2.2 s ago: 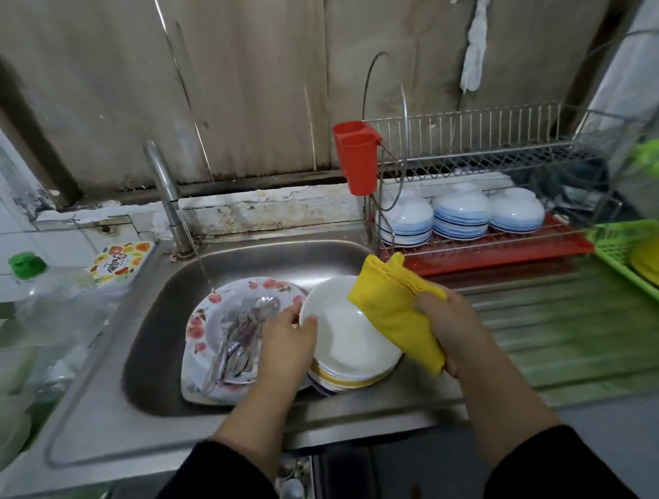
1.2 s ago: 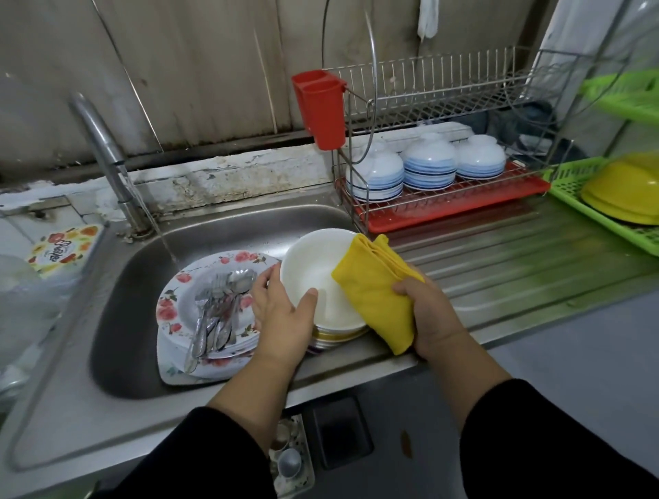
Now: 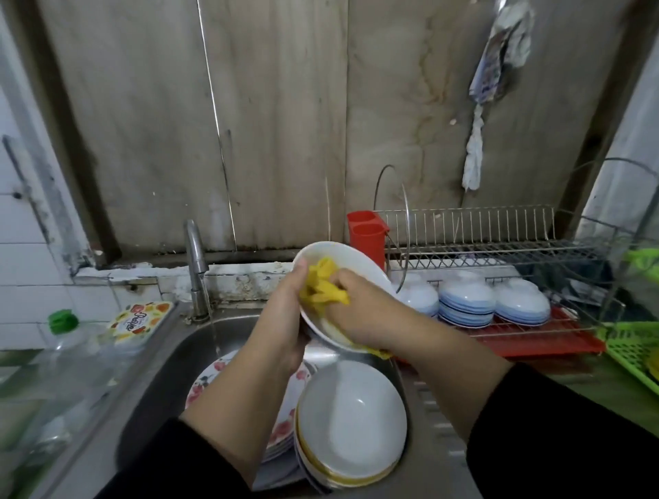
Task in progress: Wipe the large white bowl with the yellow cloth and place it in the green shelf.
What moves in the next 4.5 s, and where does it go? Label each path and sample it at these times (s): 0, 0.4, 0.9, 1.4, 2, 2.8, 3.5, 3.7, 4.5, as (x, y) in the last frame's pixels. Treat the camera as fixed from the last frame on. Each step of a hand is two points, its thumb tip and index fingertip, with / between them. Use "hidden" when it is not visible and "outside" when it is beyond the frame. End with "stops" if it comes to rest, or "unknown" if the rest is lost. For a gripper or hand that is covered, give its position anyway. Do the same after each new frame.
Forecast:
yellow cloth: (322, 288) (309, 276) (322, 325) (331, 293) (345, 282) (344, 276) (346, 275) (346, 288) (344, 297)
large white bowl with blue stripes: (345, 293) (343, 292) (337, 294) (332, 267) (335, 254) (337, 248) (339, 252) (348, 236) (322, 263)
left hand: (308, 260)/(337, 272) (302, 247)/(330, 265) (298, 245)/(321, 254) (292, 223)/(309, 231) (317, 235)/(331, 238) (306, 225)/(321, 228) (309, 223)/(322, 231) (350, 245)/(333, 239) (276, 233)/(309, 249)
right hand: (329, 296)/(318, 290) (304, 294)/(296, 291) (332, 320)/(328, 328) (390, 331)/(325, 293) (376, 296)/(345, 291) (386, 291)/(358, 292) (390, 297)/(360, 292) (346, 295)/(315, 278) (319, 313)/(319, 306)

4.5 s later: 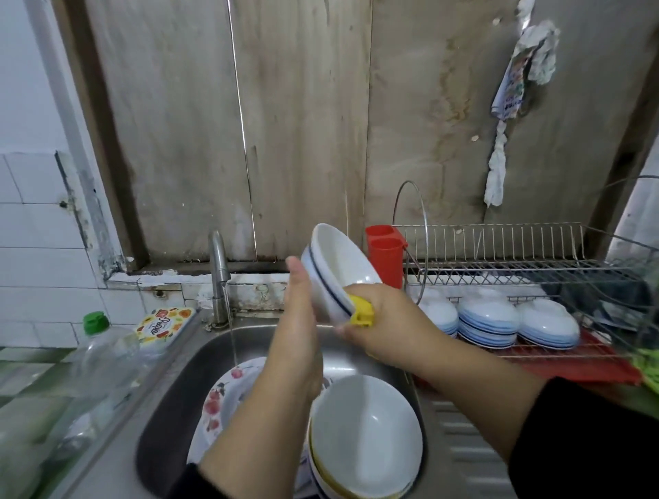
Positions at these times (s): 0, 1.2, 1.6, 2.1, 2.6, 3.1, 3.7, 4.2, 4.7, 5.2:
yellow cloth: (360, 311) (352, 329) (356, 315) (305, 354) (357, 352) (364, 340) (360, 351) (334, 350) (300, 350) (271, 359)
large white bowl with blue stripes: (340, 276) (296, 341) (296, 344) (312, 399) (303, 321) (307, 311) (300, 317) (303, 310) (266, 334) (332, 349)
left hand: (296, 246)/(327, 262) (238, 297)/(258, 308) (250, 302)/(262, 309) (276, 312)/(299, 327) (231, 295)/(266, 300) (244, 265)/(274, 283) (271, 299)/(292, 298) (290, 333)/(308, 337) (213, 307)/(313, 313) (260, 333)/(284, 331)
right hand: (336, 325)/(336, 319) (348, 321)/(338, 325) (337, 295)/(333, 274) (250, 318)/(268, 313) (360, 287)/(307, 308) (353, 276)/(313, 289) (341, 290)/(300, 301) (330, 311)/(298, 306) (277, 338)/(285, 292) (270, 448)/(273, 300)

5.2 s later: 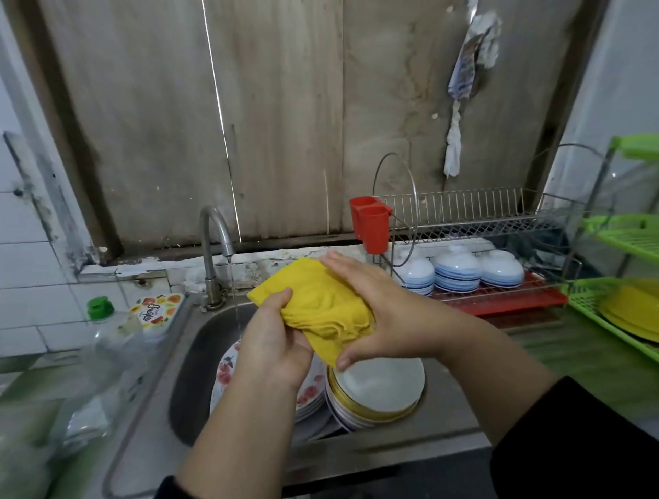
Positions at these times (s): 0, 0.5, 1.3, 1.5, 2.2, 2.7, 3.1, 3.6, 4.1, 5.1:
yellow cloth: (314, 303) (380, 314) (575, 247) (595, 231) (607, 239) (611, 235) (599, 240) (518, 293) (426, 361) (415, 388)
large white bowl with blue stripes: (367, 285) (423, 290) (639, 237) outside outside outside outside outside outside hidden
large white bowl with blue stripes: (381, 383) (381, 383) (381, 383) (381, 383) (381, 383) (381, 383) (381, 383) (381, 383) (381, 383) (374, 360)
left hand: (296, 286)/(317, 282) (351, 292)/(362, 291) (557, 223)/(560, 226) (582, 212)/(585, 217) (611, 224)/(605, 235) (614, 221)/(609, 229) (600, 223)/(626, 232) (487, 260)/(500, 274) (349, 330)/(337, 320) (350, 362)/(334, 334)
right hand: (331, 367)/(313, 253) (414, 364)/(395, 270) outside outside outside/(658, 216) outside (623, 224)/(631, 211) (549, 270)/(514, 275) (435, 358)/(422, 336) (429, 382)/(420, 357)

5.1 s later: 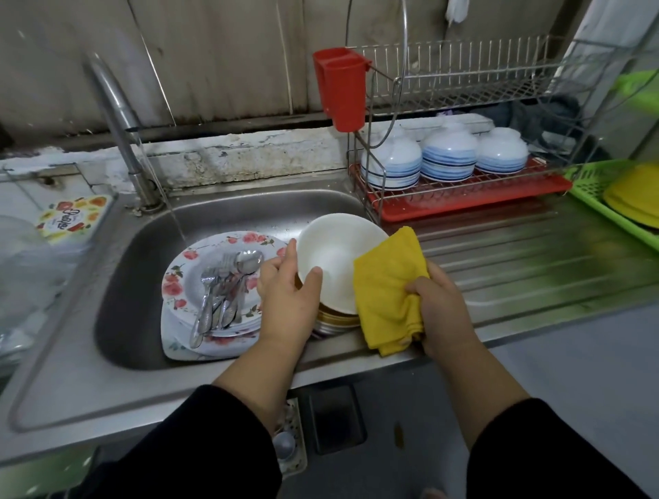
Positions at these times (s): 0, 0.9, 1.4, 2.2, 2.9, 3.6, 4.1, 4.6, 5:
yellow cloth: (389, 290) (399, 262) (305, 238) (278, 217) (278, 159) (279, 156) (272, 153) (266, 168) (257, 181)
large white bowl with blue stripes: (336, 261) (340, 236) (328, 205) (261, 172) (232, 87) (229, 83) (228, 63) (236, 59) (205, 75)
left hand: (313, 265)/(294, 234) (321, 224)/(323, 219) (290, 159)/(306, 165) (210, 122)/(250, 138) (200, 75)/(229, 73) (185, 50)/(229, 61) (204, 49)/(239, 64) (215, 62)/(229, 89) (206, 90)/(203, 106)
right hand: (407, 283)/(398, 255) (413, 250)/(400, 232) (318, 251)/(296, 242) (325, 255)/(289, 225) (330, 169)/(299, 175) (320, 174)/(296, 175) (325, 206)/(278, 177) (284, 213)/(249, 210) (261, 221)/(241, 224)

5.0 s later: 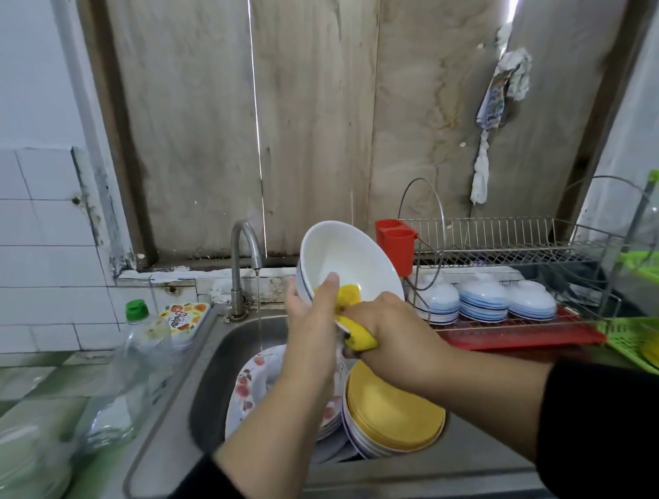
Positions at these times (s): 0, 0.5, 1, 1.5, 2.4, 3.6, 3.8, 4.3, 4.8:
yellow cloth: (352, 319) (342, 340) (370, 360) (318, 310) (313, 309) (401, 294) (395, 297) (404, 299) (389, 312)
large white bowl with blue stripes: (348, 273) (326, 296) (320, 335) (281, 343) (301, 338) (351, 270) (351, 262) (351, 273) (349, 281)
left hand: (336, 271)/(324, 272) (276, 269)/(302, 281) (270, 320)/(304, 317) (241, 300)/(258, 304) (253, 278)/(278, 308) (290, 217)/(315, 238) (311, 233)/(334, 242) (297, 219)/(325, 233) (299, 238)/(327, 243)
right hand: (349, 345)/(341, 347) (317, 358)/(318, 354) (375, 303)/(327, 306) (310, 321)/(298, 329) (275, 291)/(287, 259) (394, 232)/(345, 257) (394, 235)/(348, 253) (400, 231)/(354, 253) (383, 259)/(347, 271)

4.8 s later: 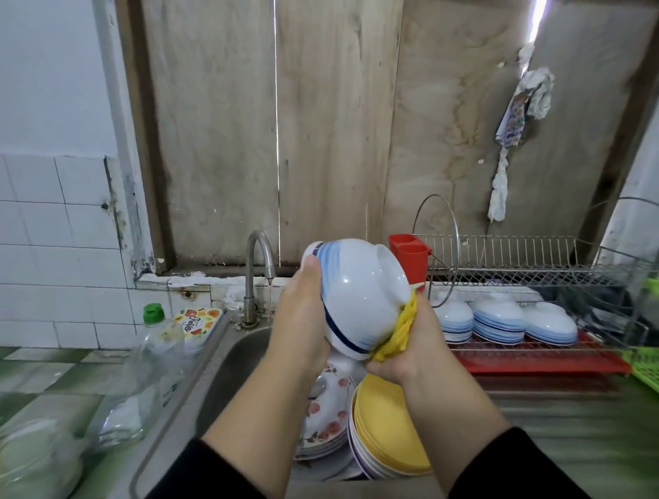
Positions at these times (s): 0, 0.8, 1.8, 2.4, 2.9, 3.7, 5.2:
yellow cloth: (399, 329) (364, 330) (408, 341) (573, 306) outside outside (553, 346)
large white bowl with blue stripes: (359, 296) (341, 316) (477, 372) outside outside outside outside
left hand: (312, 252)/(339, 258) (304, 290)/(387, 305) (383, 325)/(401, 322) (550, 289)/(557, 296) (649, 262)/(655, 270) outside (525, 319)/(537, 327)
right hand: (394, 276)/(358, 285) (344, 293)/(352, 265) (456, 408)/(445, 308) (652, 354)/(649, 265) outside outside (567, 326)/(553, 318)

